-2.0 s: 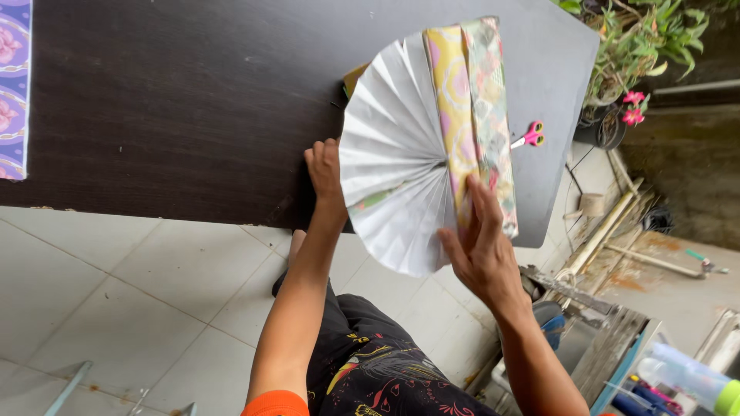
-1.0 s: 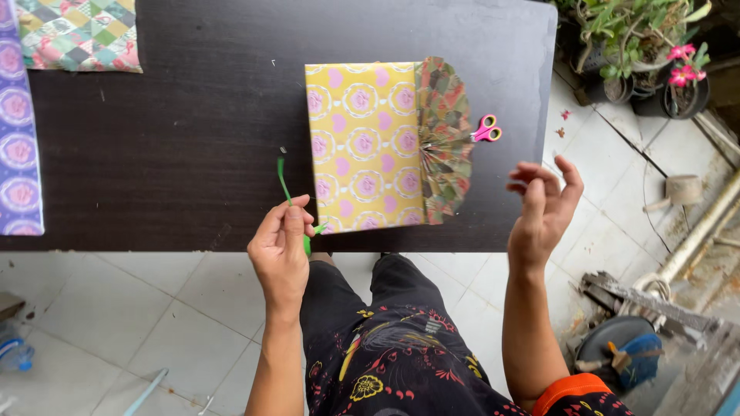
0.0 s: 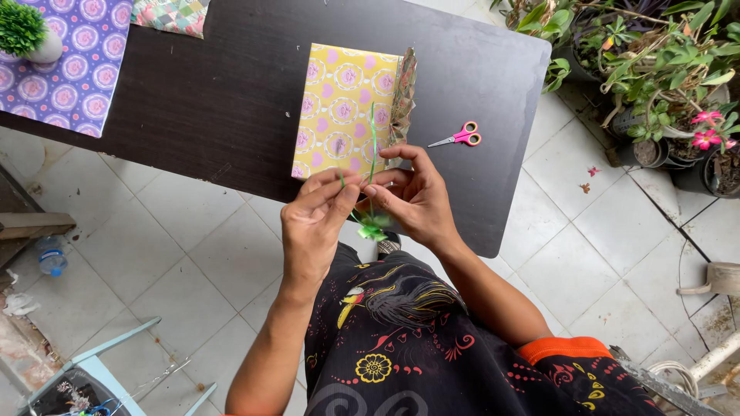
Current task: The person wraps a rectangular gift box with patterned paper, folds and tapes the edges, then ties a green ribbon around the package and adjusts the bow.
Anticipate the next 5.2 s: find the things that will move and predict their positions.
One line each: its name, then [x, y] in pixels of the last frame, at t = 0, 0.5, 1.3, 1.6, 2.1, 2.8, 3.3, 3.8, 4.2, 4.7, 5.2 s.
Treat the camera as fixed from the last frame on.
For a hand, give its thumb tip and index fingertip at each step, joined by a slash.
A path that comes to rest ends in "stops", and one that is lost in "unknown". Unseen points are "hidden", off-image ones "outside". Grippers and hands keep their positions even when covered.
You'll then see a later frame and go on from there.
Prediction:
green ribbon bow: [370, 222] [354, 202] [288, 165] [286, 164] [291, 114] [273, 82] [278, 100] [281, 94] [279, 83] [280, 69] [277, 81]
left hand: [352, 192]/[356, 176] [352, 133]/[364, 125] [300, 133]/[311, 140] [298, 103]/[313, 114] [323, 76]/[326, 69] [327, 80]/[328, 77] [333, 88]/[338, 85] [346, 79]/[344, 82] [346, 82]/[343, 81] [340, 78]/[344, 63] [340, 75]/[338, 69]
right hand: [371, 188]/[383, 153] [376, 160]/[377, 136] [295, 146]/[336, 108] [286, 152]/[332, 121] [294, 127]/[331, 111] [401, 141]/[422, 129] [389, 114]/[403, 94] [365, 101]/[378, 77] [362, 95]/[373, 76] [375, 91]/[388, 78] [364, 100]/[378, 80]

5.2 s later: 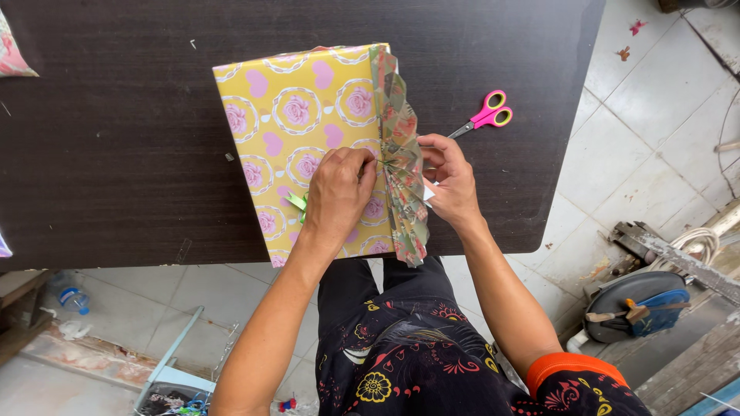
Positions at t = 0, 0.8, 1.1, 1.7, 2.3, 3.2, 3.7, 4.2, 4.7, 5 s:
green ribbon bow: [298, 205] [302, 206] [303, 208] [304, 206] [303, 214] [351, 166] [347, 168] [349, 174] [356, 157] [351, 156]
left hand: [373, 165]/[369, 158] [382, 178]/[379, 169] [382, 176]/[382, 165] [384, 178]/[386, 168] [387, 193]/[384, 177] [347, 195]/[335, 182] [336, 185]/[335, 183] [335, 201]/[324, 181] [350, 250]/[350, 247] [423, 220]/[414, 197]
right hand: [406, 173]/[420, 139] [408, 176]/[422, 137] [409, 170]/[419, 141] [404, 167]/[414, 142] [406, 170]/[414, 150] [426, 160]/[434, 147] [431, 160]/[439, 148] [429, 159]/[436, 148] stops

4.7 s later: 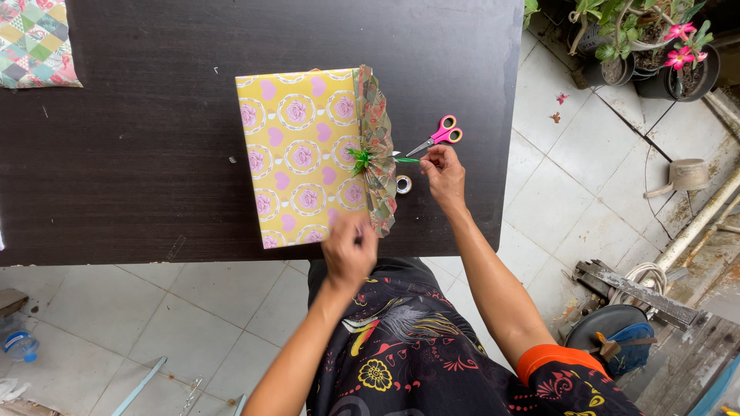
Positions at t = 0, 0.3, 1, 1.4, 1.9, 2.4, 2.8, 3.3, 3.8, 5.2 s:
wrapped gift box with paper fan: [310, 157] [310, 157] [310, 157] [310, 157] [300, 158] [309, 153] [312, 152] [296, 143] [252, 146] [176, 146]
green ribbon bow: [362, 161] [358, 158] [352, 158] [353, 159] [358, 164] [365, 153] [368, 147] [335, 142] [265, 150] [174, 161]
left hand: [365, 221]/[367, 217] [426, 201]/[417, 185] [391, 156]/[401, 153] [398, 173]/[402, 164] [394, 224]/[370, 216] [349, 233]/[368, 216] [351, 226]/[372, 207] [379, 229]/[377, 205] [317, 231]/[341, 223] [263, 145]/[248, 137]
right hand: [423, 160]/[429, 151] [423, 158]/[431, 149] [410, 154]/[419, 135] [383, 158]/[386, 136] [382, 153]/[386, 137] [384, 153]/[391, 134] [386, 153]/[395, 135] [366, 142]/[373, 122] [318, 140]/[323, 118] [276, 142]/[286, 123]

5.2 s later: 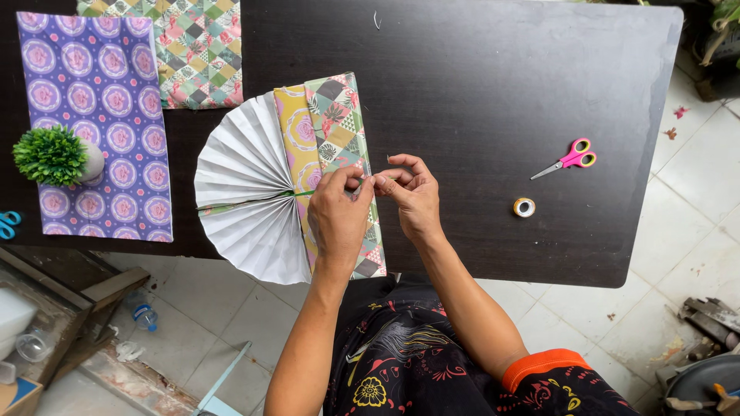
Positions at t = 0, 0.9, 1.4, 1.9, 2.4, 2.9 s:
wrapped gift box with paper fan: [301, 179] [312, 159] stops
green ribbon bow: [299, 193] [293, 182] [291, 181] [290, 178] [293, 173] [287, 174]
left hand: [370, 181]/[358, 174] [369, 174]/[350, 165] [368, 174]/[346, 166] [370, 170]/[347, 165] [372, 169]/[345, 163] [366, 167]/[339, 162]
right hand: [380, 177]/[390, 158] [380, 166]/[375, 174] [375, 168]/[370, 174] [362, 169]/[356, 171] [363, 170]/[357, 168] [365, 163]/[363, 162]

